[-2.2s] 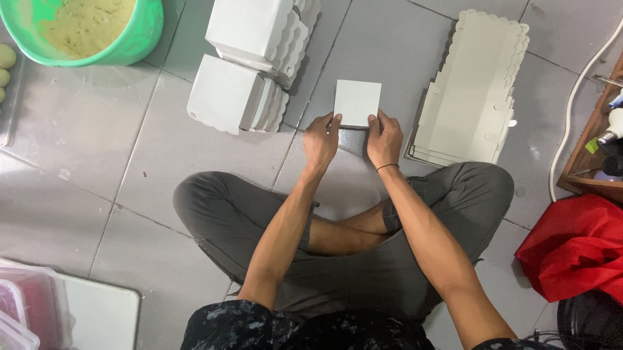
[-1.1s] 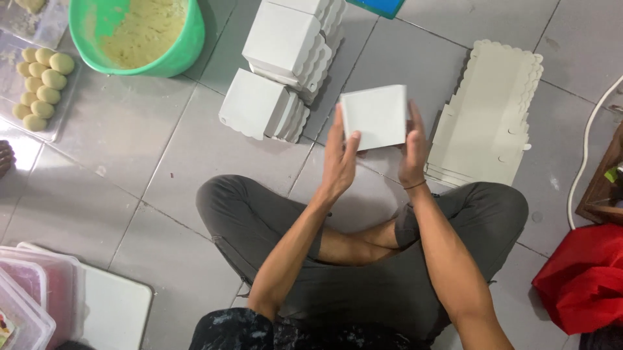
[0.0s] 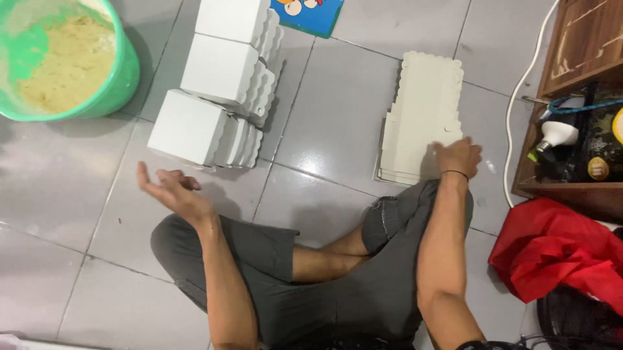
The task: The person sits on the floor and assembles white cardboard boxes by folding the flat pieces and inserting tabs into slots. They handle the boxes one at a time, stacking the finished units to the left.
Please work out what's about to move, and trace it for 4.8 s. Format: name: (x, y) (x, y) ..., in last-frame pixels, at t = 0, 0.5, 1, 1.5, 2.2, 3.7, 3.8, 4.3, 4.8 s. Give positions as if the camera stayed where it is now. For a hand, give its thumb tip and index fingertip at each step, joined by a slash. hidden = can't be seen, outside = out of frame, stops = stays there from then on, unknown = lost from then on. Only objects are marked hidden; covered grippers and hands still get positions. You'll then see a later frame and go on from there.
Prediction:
scalloped cardboard box blank: (425, 117) (418, 115) (339, 120) (324, 116) (328, 114) (318, 108) (318, 109) (319, 116) (316, 109)
left hand: (155, 174)/(142, 164) (306, 185)/(296, 175) (316, 169)/(291, 158) (304, 155)/(281, 144) (299, 150)/(299, 152) (291, 137)/(294, 141) (291, 139)/(294, 143) (306, 158)/(288, 158) (310, 173)/(310, 164)
right hand: (435, 145)/(465, 142) (430, 152)/(452, 132) (367, 142)/(377, 128) (348, 147)/(358, 127) (348, 144)/(361, 125) (345, 150)/(363, 137) (349, 150)/(358, 139) (341, 158)/(346, 150) (335, 163)/(336, 156)

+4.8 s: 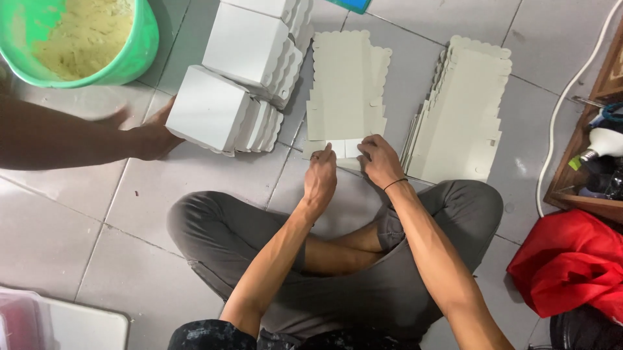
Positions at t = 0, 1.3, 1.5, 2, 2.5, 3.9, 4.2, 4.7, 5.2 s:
scalloped cardboard box blank: (345, 97) (342, 93) (342, 96) (355, 104) (352, 102) (359, 108) (360, 107) (334, 104) (333, 102)
left hand: (331, 164)/(332, 154) (331, 138)/(319, 132) (327, 137)/(307, 132) (333, 146)/(323, 134) (339, 147)/(327, 135) (344, 158)/(340, 151) (340, 160)/(337, 154) (320, 145)/(312, 140) (347, 149)/(346, 143)
right hand: (358, 156)/(359, 148) (338, 153)/(332, 138) (346, 151)/(341, 138) (343, 152)/(344, 144) (345, 150)/(343, 141) (350, 156)/(342, 148) (350, 158)/(342, 150) (379, 144)/(388, 133) (355, 148)/(360, 138)

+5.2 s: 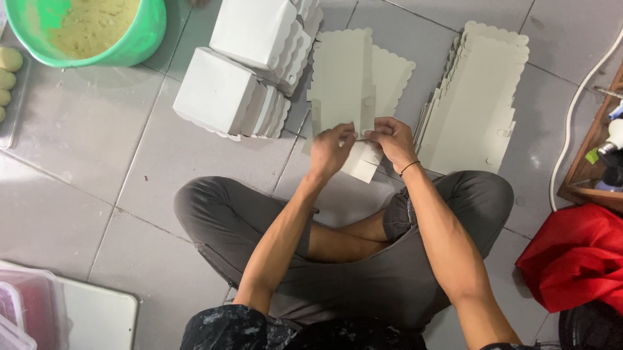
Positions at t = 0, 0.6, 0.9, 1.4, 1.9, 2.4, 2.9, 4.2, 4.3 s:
scalloped cardboard box blank: (342, 86) (341, 82) (341, 82) (341, 81) (348, 89) (352, 100) (357, 110) (364, 128) (366, 127)
left hand: (354, 134)/(353, 128) (353, 135)/(354, 125) (355, 134)/(356, 124) (350, 137)/(356, 126) (352, 141)/(358, 136) (357, 132)/(357, 119) (335, 130)/(327, 109) (340, 139)/(350, 122) (341, 141)/(352, 124)
right hand: (362, 133)/(368, 124) (358, 134)/(365, 123) (361, 135)/(365, 125) (362, 136)/(365, 128) (362, 140)/(364, 134) (365, 148)/(370, 137) (377, 127)/(391, 107) (397, 123)/(391, 122) (398, 121)/(394, 115)

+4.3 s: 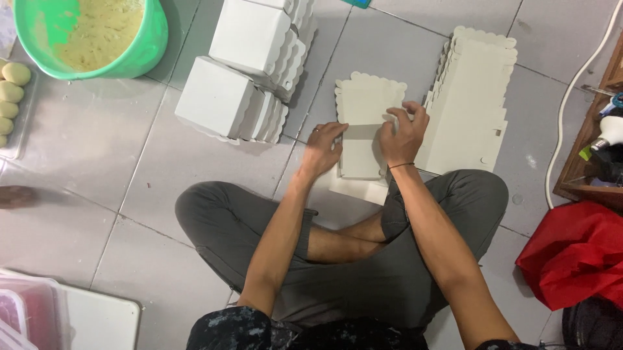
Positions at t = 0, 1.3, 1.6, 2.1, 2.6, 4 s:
scalloped cardboard box blank: (361, 129) (368, 117) stops
left hand: (338, 144)/(348, 127) (345, 136)/(343, 136) (347, 134)/(344, 136) stops
right hand: (392, 122)/(388, 117) (354, 134)/(354, 133) (352, 135)/(352, 134) stops

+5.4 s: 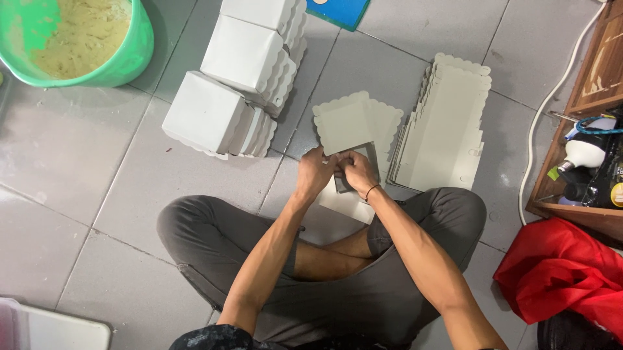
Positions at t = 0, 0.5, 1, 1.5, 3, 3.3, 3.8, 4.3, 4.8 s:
scalloped cardboard box blank: (349, 139) (339, 140) (328, 147) (325, 136) (326, 143) (327, 140) (329, 141) (329, 144) (341, 150)
left hand: (336, 157)/(327, 158) (317, 159)/(316, 167) (304, 153)/(300, 143) (341, 148)/(335, 150) (341, 159)/(342, 158) (346, 157)/(345, 156) (347, 156)/(348, 152) (344, 159)/(345, 158) (332, 149)/(329, 137)
right hand: (338, 160)/(333, 160) (334, 159)/(330, 157) (343, 163)/(350, 158) (351, 162)/(351, 157) (352, 157)/(349, 161) (353, 153)/(351, 159) (353, 156)/(354, 156) (343, 159)/(351, 158) (362, 163)/(364, 168)

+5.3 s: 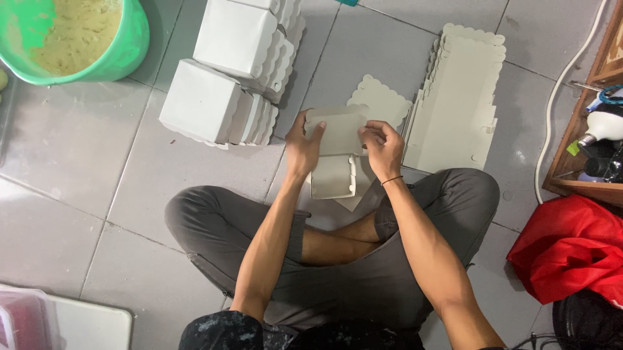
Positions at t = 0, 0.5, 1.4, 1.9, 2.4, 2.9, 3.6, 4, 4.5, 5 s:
scalloped cardboard box blank: (335, 151) (329, 156) (335, 161) stops
left hand: (325, 123)/(317, 108) (353, 129)/(338, 116) (350, 136)/(347, 129) (354, 137)/(351, 132) (355, 136)/(352, 133) (353, 137)/(350, 133) (353, 138)/(352, 133) (352, 140)/(351, 135) (354, 140)/(353, 135) (351, 135)/(350, 130)
right hand: (362, 130)/(365, 126) (350, 137)/(348, 140) (358, 134)/(359, 132) (361, 134)/(361, 134) (361, 136)/(362, 135) (361, 137)/(360, 136) (361, 135)/(360, 135) (361, 138)/(360, 137) (360, 137)/(360, 135) (356, 137)/(358, 136)

